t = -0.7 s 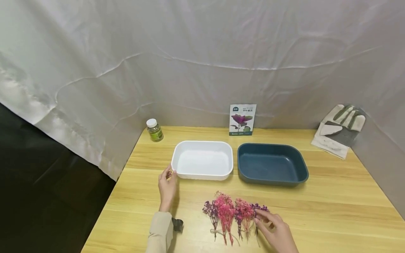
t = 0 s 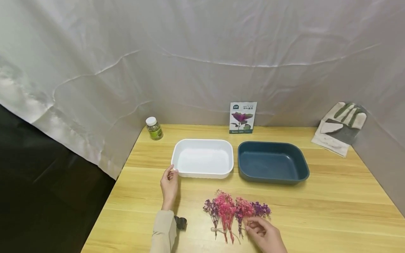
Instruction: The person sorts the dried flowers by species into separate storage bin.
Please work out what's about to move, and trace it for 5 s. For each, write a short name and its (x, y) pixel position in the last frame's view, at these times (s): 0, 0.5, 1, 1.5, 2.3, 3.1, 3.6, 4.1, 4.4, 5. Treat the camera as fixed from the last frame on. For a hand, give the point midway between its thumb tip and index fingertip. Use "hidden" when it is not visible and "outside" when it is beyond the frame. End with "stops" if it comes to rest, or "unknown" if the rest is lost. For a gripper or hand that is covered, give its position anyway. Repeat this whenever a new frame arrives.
small pink dried flower sprig: (246, 209) (245, 210) (246, 210) (247, 209) (246, 189) (230, 164) (221, 155) (217, 150) (215, 148) (213, 161)
right hand: (246, 224) (243, 228) (246, 230) (248, 227) (246, 205) (232, 178) (223, 168) (219, 162) (217, 158) (218, 157)

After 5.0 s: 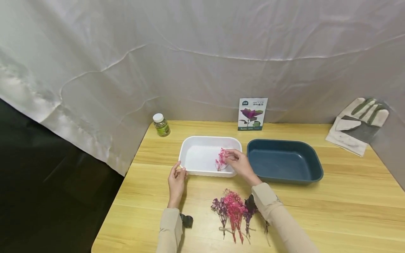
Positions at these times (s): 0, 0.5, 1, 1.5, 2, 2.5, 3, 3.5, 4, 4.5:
right hand: (226, 155) (234, 167) (245, 197) (241, 226) (238, 231) (232, 231) (230, 231) (232, 231) stops

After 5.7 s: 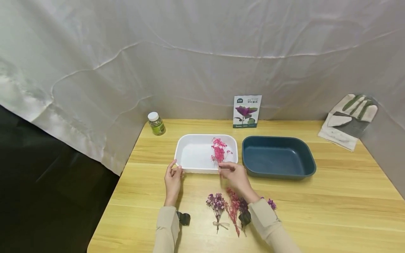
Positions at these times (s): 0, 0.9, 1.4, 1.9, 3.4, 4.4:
bright pink dried flower bunch: (220, 155) (208, 156) (204, 155) stops
right hand: (219, 168) (216, 159) (219, 164) (227, 186) (233, 220) (234, 220)

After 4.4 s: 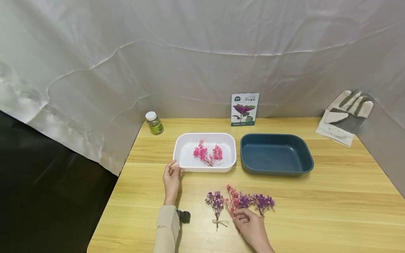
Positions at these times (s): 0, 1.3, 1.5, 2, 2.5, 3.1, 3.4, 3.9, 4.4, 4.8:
slender pink dried flower bunch: (233, 204) (232, 194) (228, 183) (221, 161) (219, 152) (217, 154) stops
right hand: (233, 217) (232, 205) (229, 194) (223, 171) (220, 158) (222, 157) (230, 159) (260, 166) (297, 168) (311, 168)

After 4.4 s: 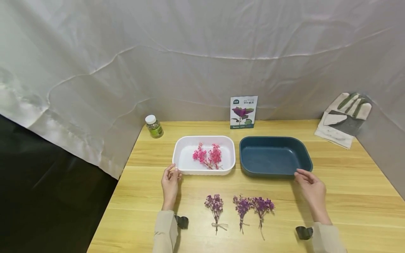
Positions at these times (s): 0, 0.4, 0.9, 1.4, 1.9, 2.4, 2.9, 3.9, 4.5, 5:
purple dried flower bunch with twine bow: (215, 208) (215, 208) (215, 208) (215, 208) (215, 208) (215, 208) (216, 207) (218, 204) (235, 181) (254, 154)
left hand: (177, 166) (177, 167) (181, 174) (200, 196) (214, 211) (220, 220) (220, 220) (222, 218) (236, 194) (255, 165)
right hand: (296, 171) (310, 170) stops

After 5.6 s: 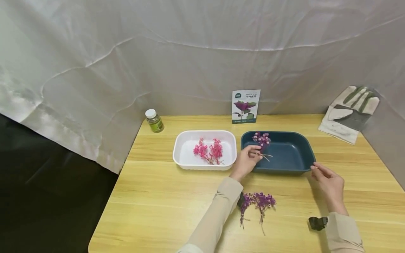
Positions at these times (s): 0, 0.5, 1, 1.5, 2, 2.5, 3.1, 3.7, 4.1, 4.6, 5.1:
purple dried flower bunch with twine bow: (261, 143) (261, 153) stops
purple dried flower bunch: (244, 204) (244, 204) (244, 204) (244, 204) (244, 204) (244, 204) (242, 203) (243, 203) (243, 204) (241, 200) (256, 176)
left hand: (263, 152) (261, 153) (255, 161) (250, 175) (243, 193) (245, 212) (243, 213) (242, 212) (242, 212) (241, 208) (255, 184)

